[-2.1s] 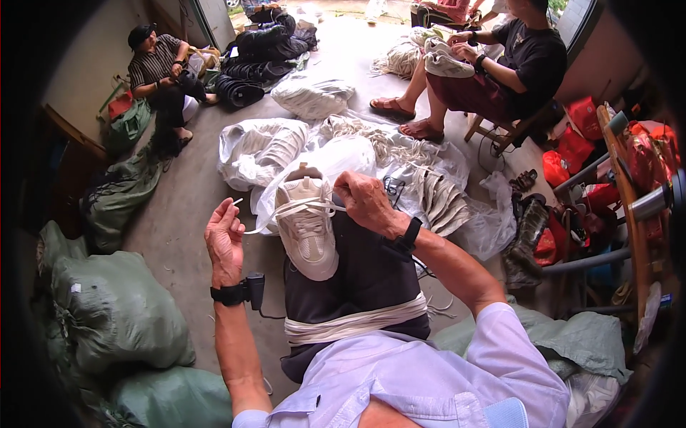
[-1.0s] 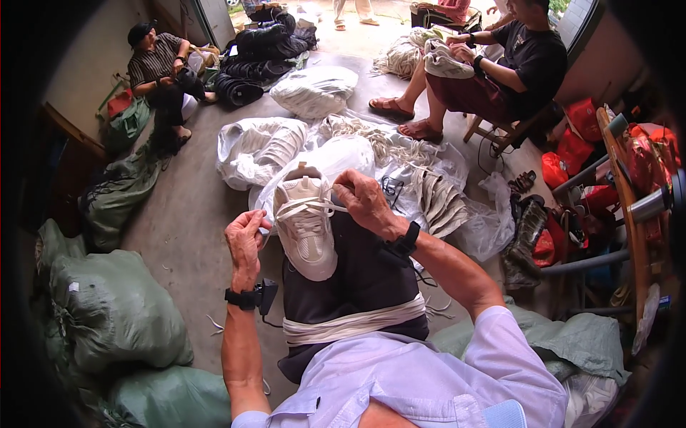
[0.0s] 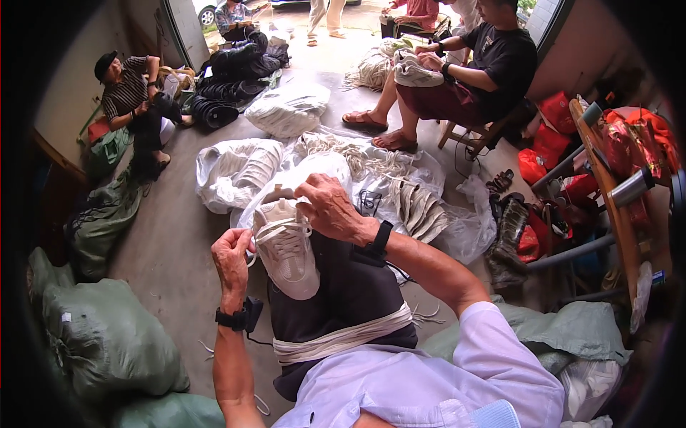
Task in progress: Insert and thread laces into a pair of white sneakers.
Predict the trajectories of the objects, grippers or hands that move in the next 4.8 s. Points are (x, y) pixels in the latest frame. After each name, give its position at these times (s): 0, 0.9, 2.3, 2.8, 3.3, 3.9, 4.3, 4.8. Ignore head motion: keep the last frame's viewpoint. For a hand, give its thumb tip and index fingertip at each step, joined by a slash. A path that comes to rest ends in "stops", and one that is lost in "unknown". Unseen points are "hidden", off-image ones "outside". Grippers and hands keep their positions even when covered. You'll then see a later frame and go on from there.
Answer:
white shoelace: (280, 229) (273, 237) (280, 236) (289, 226) (286, 231) (302, 228) (307, 212) (287, 228)
left hand: (248, 230)/(252, 235) (254, 227)/(257, 237) (262, 221)/(259, 226) (251, 223)/(257, 218) (246, 227)/(253, 224) (293, 232)/(290, 223) (291, 232)/(286, 231) (250, 238)/(259, 235)
right hand: (299, 208)/(300, 202) (273, 219)/(269, 219) (277, 219)/(274, 216) (326, 173)/(323, 172) (305, 212)/(292, 206) (283, 206)/(292, 204) (312, 146)/(320, 156) (294, 197)/(308, 209)

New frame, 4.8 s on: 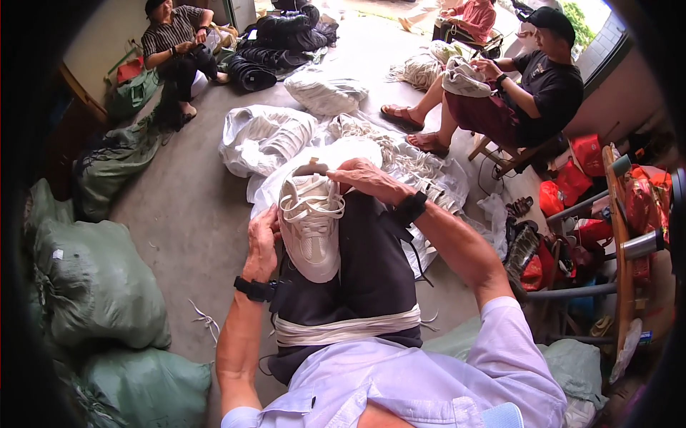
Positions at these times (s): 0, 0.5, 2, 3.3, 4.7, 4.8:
white sneaker: (312, 227) (341, 211) hidden hidden hidden hidden
white sneaker: hidden hidden (294, 233) (285, 232) (278, 268) (281, 273)
white shoelace: (312, 205) (364, 224) hidden hidden hidden hidden
left hand: (269, 208)/(278, 207) (271, 206)/(294, 196) (247, 204)/(263, 204) (296, 221)/(267, 177) (295, 276)/(263, 223) (299, 281)/(267, 228)
right hand: (326, 175)/(336, 190) (365, 185)/(350, 180) (312, 184)/(312, 170) (301, 197)/(309, 180) (358, 342)/(363, 336) (362, 349)/(366, 343)

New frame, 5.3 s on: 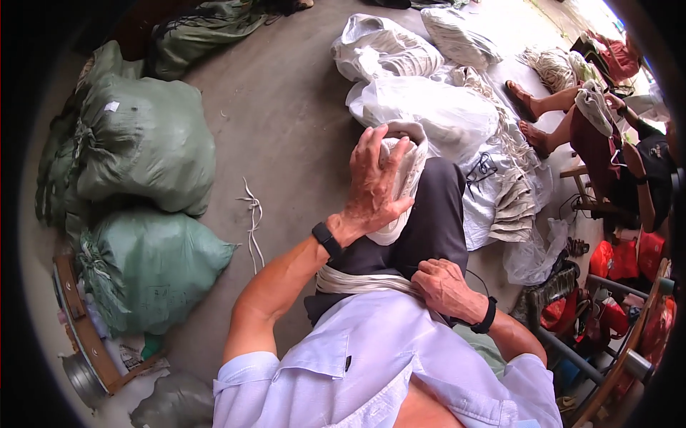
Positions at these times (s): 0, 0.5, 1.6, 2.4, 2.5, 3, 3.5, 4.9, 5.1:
white shoelace: hidden hidden (470, 212) (408, 227) (408, 232) (403, 225) (392, 205) stops
left hand: (408, 196)/(409, 140) (401, 198)/(396, 148) (345, 221)/(344, 237) (397, 226)/(395, 232) (397, 227)/(395, 233) (402, 219)/(398, 227) (380, 179)/(370, 187) (382, 194)/(370, 182) (378, 194)/(365, 182)
right hand: (423, 289)/(423, 285) (414, 288)/(416, 286) (574, 206)/(571, 209) (422, 233)/(422, 233) (419, 237)/(420, 235) (408, 230)/(411, 227) (409, 217)/(413, 214) (404, 208)/(408, 203) (404, 211)/(406, 204)

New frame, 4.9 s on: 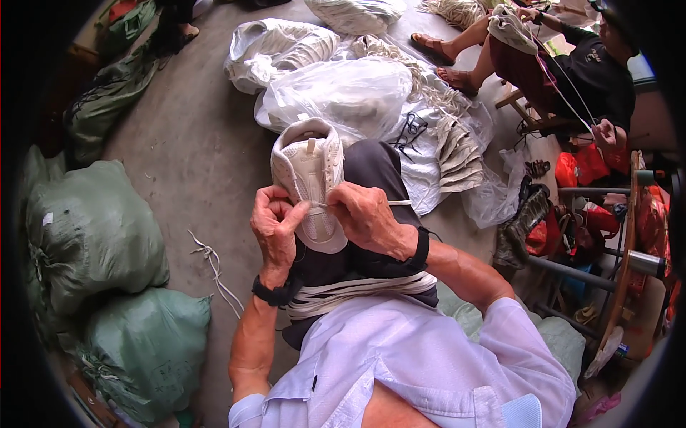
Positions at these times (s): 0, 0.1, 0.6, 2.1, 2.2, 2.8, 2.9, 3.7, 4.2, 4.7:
white shoelace: (320, 204) (320, 205) (316, 207) (318, 202) (318, 202) (313, 201) (312, 200) (279, 206) (303, 199) (319, 197)
left hand: (306, 203)/(291, 195) (303, 204)/(287, 196) (302, 205)/(287, 201) (304, 203)/(292, 202) (304, 202)/(293, 201) (304, 207)/(295, 200) (307, 208)/(301, 199) (198, 229)/(197, 233) (72, 315)/(74, 311) (75, 287)/(76, 272)
right hand: (335, 208)/(336, 203) (337, 210)/(335, 203) (333, 207)/(331, 202) (335, 209)/(336, 200) (335, 209)/(335, 200) (332, 208)/(325, 199) (332, 206)/(325, 197) (346, 199)/(347, 196) (448, 191)/(451, 191) (530, 197)/(529, 194)

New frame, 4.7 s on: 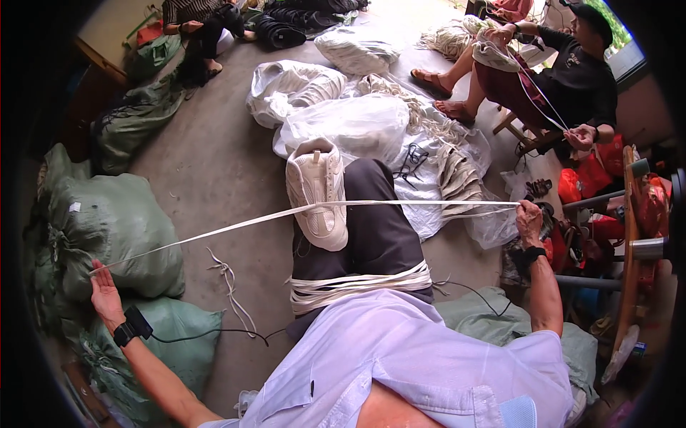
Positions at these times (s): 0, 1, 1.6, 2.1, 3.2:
white shoelace: (316, 204) (295, 215) (313, 207) stops
left hand: (89, 281)/(92, 269) (82, 331)/(83, 330) (290, 227)/(313, 225) (310, 225)/(330, 235) (338, 232)/(348, 254)
right hand: (517, 202)/(516, 200) (561, 187)/(557, 183) (383, 200)/(377, 201) (345, 239)/(346, 236) (346, 227)/(336, 227)

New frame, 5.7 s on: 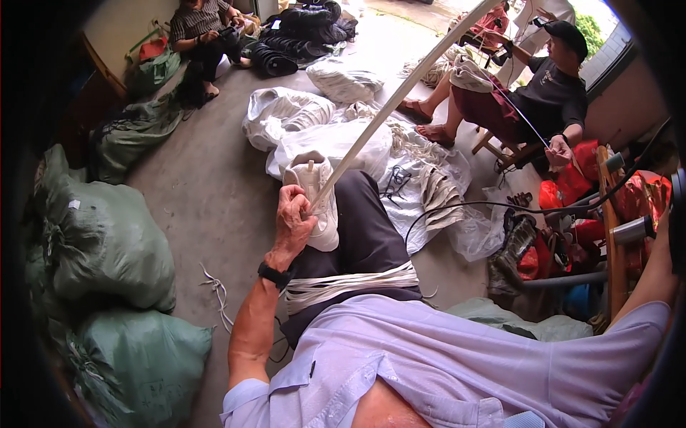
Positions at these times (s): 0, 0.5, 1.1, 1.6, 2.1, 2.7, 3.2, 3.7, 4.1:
white shoelace: (359, 144) (360, 144) (318, 204) (315, 209) (315, 213) (305, 208) stops
left hand: (311, 217)/(310, 206) (319, 208)/(317, 199) (192, 255)/(200, 246) (272, 206)/(279, 204) (317, 213)/(317, 210) (317, 215)/(315, 204) (317, 215)/(315, 198) (318, 217)/(317, 198) (322, 218)/(321, 199)

